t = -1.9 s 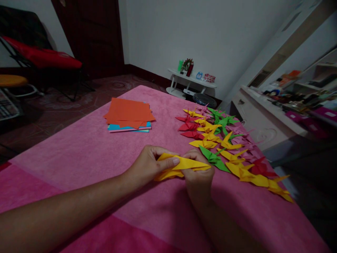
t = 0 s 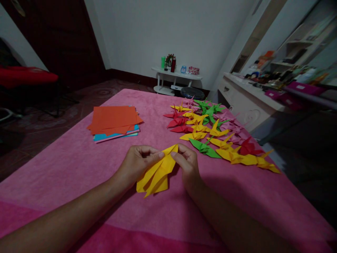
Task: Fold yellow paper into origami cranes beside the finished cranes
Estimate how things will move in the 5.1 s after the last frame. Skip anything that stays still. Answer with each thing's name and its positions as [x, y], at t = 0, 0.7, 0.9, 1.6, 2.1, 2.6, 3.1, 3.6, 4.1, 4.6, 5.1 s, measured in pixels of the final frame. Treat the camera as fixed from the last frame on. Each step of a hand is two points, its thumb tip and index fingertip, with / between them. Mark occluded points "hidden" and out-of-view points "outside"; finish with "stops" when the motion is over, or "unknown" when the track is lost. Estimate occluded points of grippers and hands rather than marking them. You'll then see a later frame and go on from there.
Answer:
partly folded yellow paper: [158, 172] [160, 170] [159, 163] [157, 175] [158, 179] [160, 179] [159, 178] [159, 181] [163, 192] [163, 170] [166, 152]
left hand: [167, 155]/[163, 159] [163, 154]/[156, 155] [161, 151]/[151, 149] [163, 149]/[161, 156] [168, 158]/[164, 162] [166, 154]/[165, 146] [165, 152]/[162, 154] [167, 155]/[164, 155] [162, 152]/[160, 161] [155, 142]/[153, 150] [151, 140]/[152, 148]
right hand: [170, 152]/[171, 158] [180, 142]/[171, 147] [163, 152]/[168, 143] [169, 147]/[165, 152] [164, 152]/[166, 151] [172, 145]/[170, 154] [161, 155]/[165, 155] [164, 156]/[167, 160] [159, 160]/[163, 163] [163, 154]/[166, 158] [173, 142]/[174, 144]

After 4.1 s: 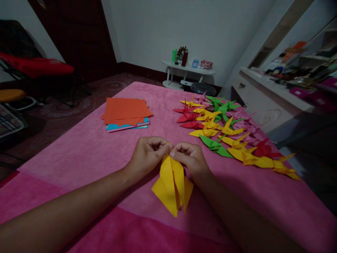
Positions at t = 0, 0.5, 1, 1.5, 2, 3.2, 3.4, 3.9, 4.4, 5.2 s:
partly folded yellow paper: [173, 184] [173, 163] [176, 146] [181, 145] [180, 146] [179, 131] [182, 133] [178, 137] [177, 139] [178, 141]
left hand: [172, 146]/[170, 154] [166, 135]/[164, 143] [162, 133]/[162, 141] [168, 140]/[168, 143] [166, 139]/[157, 148] [170, 138]/[164, 143] [177, 146]/[170, 155] [172, 144]/[166, 153] [171, 147]/[161, 155] [177, 152]/[171, 158]
right hand: [170, 154]/[173, 157] [174, 148]/[176, 152] [185, 137]/[186, 138] [186, 140]/[185, 144] [186, 138]/[187, 143] [183, 137]/[181, 134] [183, 139]/[183, 137] [179, 143]/[178, 140] [179, 143]/[177, 142] [187, 138]/[182, 142]

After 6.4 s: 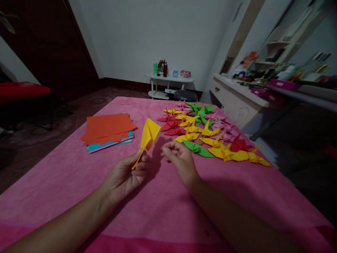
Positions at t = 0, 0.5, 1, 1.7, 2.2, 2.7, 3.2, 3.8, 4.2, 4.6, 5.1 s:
partly folded yellow paper: [148, 137] [161, 149] [153, 167] [155, 167] [154, 172] [157, 175] [158, 179] [160, 180] [160, 181] [161, 183] [158, 180]
left hand: [144, 155]/[144, 154] [162, 164]/[157, 177] [157, 160]/[156, 158] [153, 159]/[149, 141] unknown
right hand: [163, 148]/[164, 149] [157, 153]/[157, 159] [149, 168]/[148, 168] [155, 160]/[157, 156] [153, 164]/[155, 160] [151, 163]/[156, 161] [152, 164]/[156, 164] [153, 164]/[159, 166] [153, 163]/[156, 165] [153, 164]/[156, 167] [153, 164]/[154, 164]

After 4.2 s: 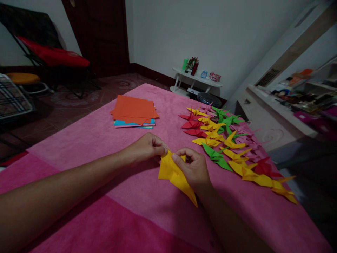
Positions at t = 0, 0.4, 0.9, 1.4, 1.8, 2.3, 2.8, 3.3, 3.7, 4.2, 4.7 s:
partly folded yellow paper: [176, 175] [176, 177] [174, 174] [177, 159] [172, 161] [171, 157] [172, 162] [169, 166] [166, 172] [163, 171] [163, 174]
left hand: [170, 153]/[168, 158] [174, 159]/[172, 159] [171, 148]/[169, 153] [184, 156]/[179, 146] [182, 159]/[174, 145] [181, 155]/[174, 146] [181, 153]/[177, 151] [182, 158]/[177, 159] [180, 165]/[175, 165] [177, 168]/[173, 166] [180, 168]/[173, 168]
right hand: [173, 156]/[174, 159] [172, 157]/[173, 161] [172, 156]/[173, 157] [183, 147]/[192, 141] [180, 149]/[181, 149] [182, 149]/[186, 149] [183, 149]/[183, 152] [181, 151]/[185, 145] [180, 160]/[182, 155] [178, 165]/[179, 158] [179, 160]/[179, 160]

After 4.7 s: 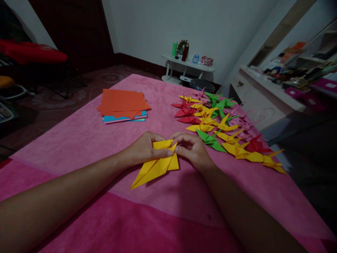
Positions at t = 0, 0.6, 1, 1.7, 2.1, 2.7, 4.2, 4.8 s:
partly folded yellow paper: [158, 163] [157, 158] [157, 159] [162, 157] [163, 158] [162, 162] [157, 165] [157, 164]
left hand: [174, 155]/[168, 156] [173, 147]/[166, 152] [173, 152]/[168, 149] [174, 151]/[168, 137] [174, 150]/[170, 142] [176, 147]/[170, 148] [173, 149]/[168, 150] [173, 144]/[168, 148]
right hand: [172, 148]/[172, 148] [170, 146]/[170, 144] [173, 142]/[175, 149] [174, 142]/[175, 137] [175, 140]/[175, 138] [173, 143]/[173, 141] [170, 144]/[170, 145] [170, 144]/[171, 144]

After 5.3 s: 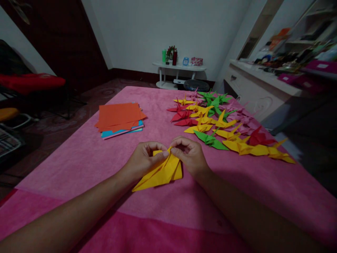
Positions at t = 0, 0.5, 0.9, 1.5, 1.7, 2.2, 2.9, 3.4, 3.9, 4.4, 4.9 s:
partly folded yellow paper: [161, 171] [156, 172] [157, 173] [156, 174] [156, 174] [156, 175] [157, 166] [163, 152] [163, 135] [166, 153] [166, 161]
left hand: [174, 154]/[169, 154] [166, 152]/[166, 154] [163, 153]/[166, 154] [164, 153]/[172, 150] [163, 153]/[173, 148] [163, 153]/[173, 150] [170, 154]/[166, 141] [165, 154]/[164, 143] [162, 139]/[164, 132] [168, 148]/[167, 146] [170, 151]/[165, 151]
right hand: [171, 149]/[171, 149] [167, 149]/[171, 147] [168, 150]/[169, 146] [171, 148]/[170, 147] [171, 148]/[170, 147] [170, 149]/[171, 150] [172, 147]/[173, 150] [174, 143]/[177, 147] [172, 140]/[178, 145] [168, 147]/[172, 143] [166, 151]/[172, 152]

